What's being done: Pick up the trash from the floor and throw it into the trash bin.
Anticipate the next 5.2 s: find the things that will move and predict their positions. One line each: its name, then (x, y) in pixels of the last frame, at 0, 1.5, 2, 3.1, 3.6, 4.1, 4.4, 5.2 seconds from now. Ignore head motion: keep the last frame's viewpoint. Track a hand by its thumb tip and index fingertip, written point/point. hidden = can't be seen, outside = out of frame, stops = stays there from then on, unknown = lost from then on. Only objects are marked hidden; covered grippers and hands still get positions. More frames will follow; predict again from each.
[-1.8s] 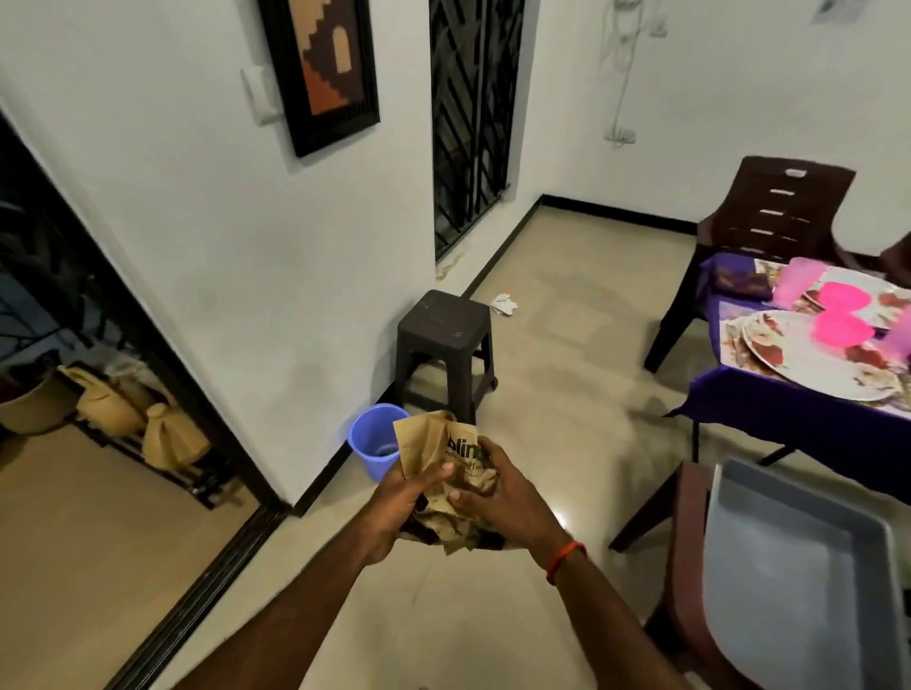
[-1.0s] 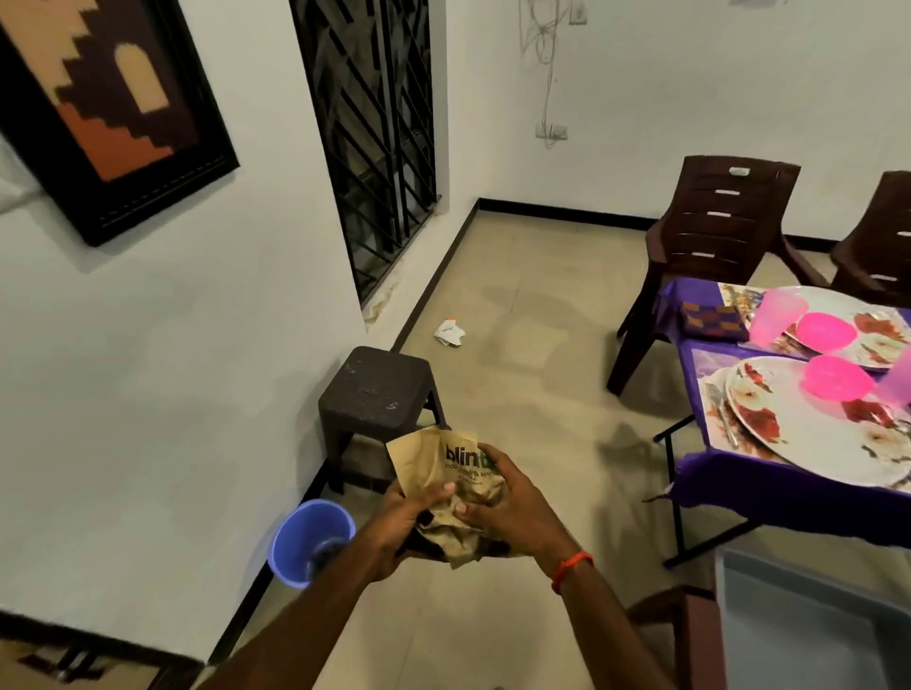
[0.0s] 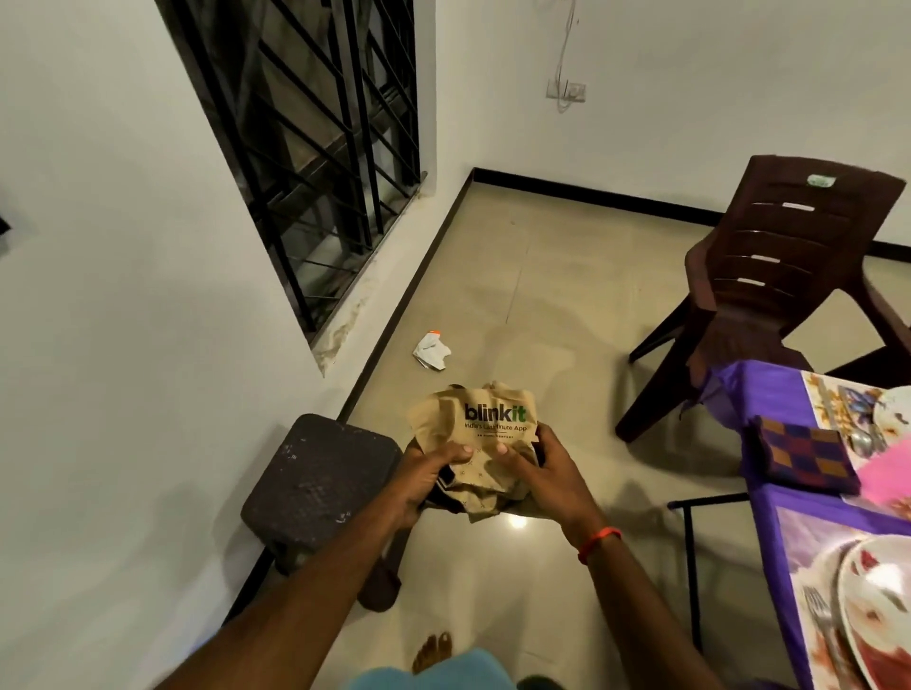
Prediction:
crumpled brown paper bag: (477, 448) (460, 254) (437, 265) hidden (413, 403) (414, 356) (409, 352) (361, 279)
white paper with orange corner: (431, 350) (431, 350) (431, 350) (431, 350) (433, 356) (448, 365) (443, 337) (393, 264)
left hand: (474, 455)/(468, 446) (465, 240)/(454, 251) (435, 254)/(427, 262) unknown
right hand: (497, 444)/(510, 425) (464, 234)/(466, 230) (446, 252)/(446, 248) (427, 339)/(424, 334) (442, 356)/(420, 349) (446, 361)/(429, 353) (442, 329)/(440, 316) (389, 252)/(381, 245)

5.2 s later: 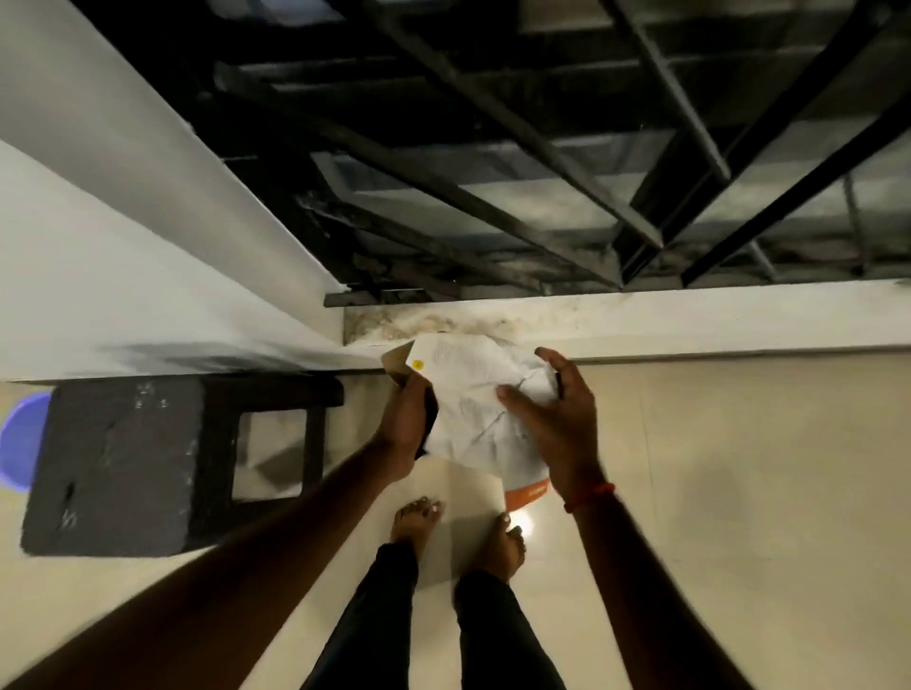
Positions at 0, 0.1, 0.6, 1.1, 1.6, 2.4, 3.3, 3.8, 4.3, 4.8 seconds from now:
crumpled brown paper bag: (401, 363) (366, 360) (140, 563) outside outside outside outside outside outside outside
white paper with orange corner: (484, 410) (459, 416) (278, 585) outside outside outside outside outside (46, 445) (46, 445)
left hand: (426, 362)/(456, 367) (394, 362)/(432, 368) outside/(206, 522) outside outside outside outside outside outside outside
right hand: (499, 391)/(534, 352) (470, 393)/(505, 355) (254, 571)/(331, 439) outside outside outside outside outside (23, 458)/(19, 426) outside

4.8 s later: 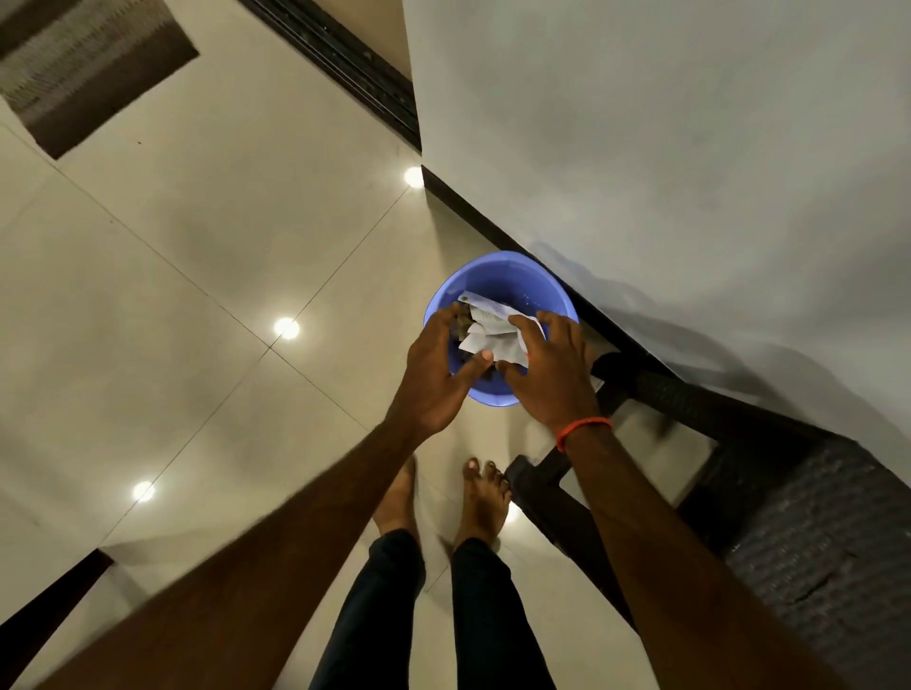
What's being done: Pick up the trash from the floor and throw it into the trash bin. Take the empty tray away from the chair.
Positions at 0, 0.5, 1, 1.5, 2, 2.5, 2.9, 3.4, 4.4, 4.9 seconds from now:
left hand: (481, 355)/(464, 316) (415, 362)/(362, 290) unknown
right hand: (502, 366)/(516, 324) (452, 383)/(478, 316) outside unknown

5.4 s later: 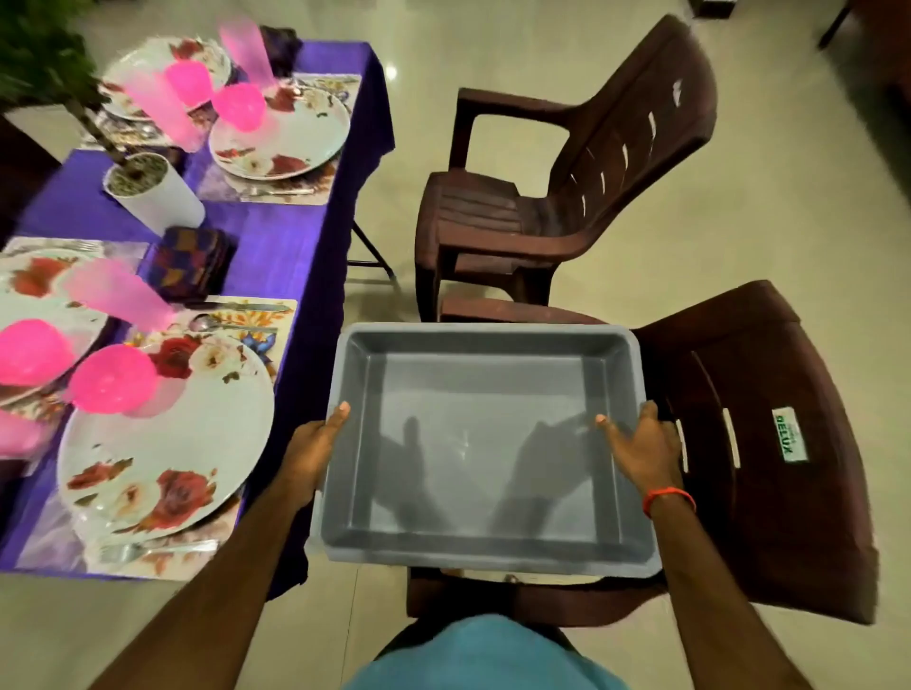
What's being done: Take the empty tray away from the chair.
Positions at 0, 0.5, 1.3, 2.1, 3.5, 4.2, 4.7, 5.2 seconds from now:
gray plastic tray: (485, 447) (509, 489) (447, 649) outside outside outside outside outside
left hand: (347, 403)/(349, 441) (334, 479)/(330, 508) outside outside outside outside outside outside
right hand: (597, 420)/(635, 419) (622, 416)/(657, 404) (530, 497)/(558, 457) outside outside outside outside outside

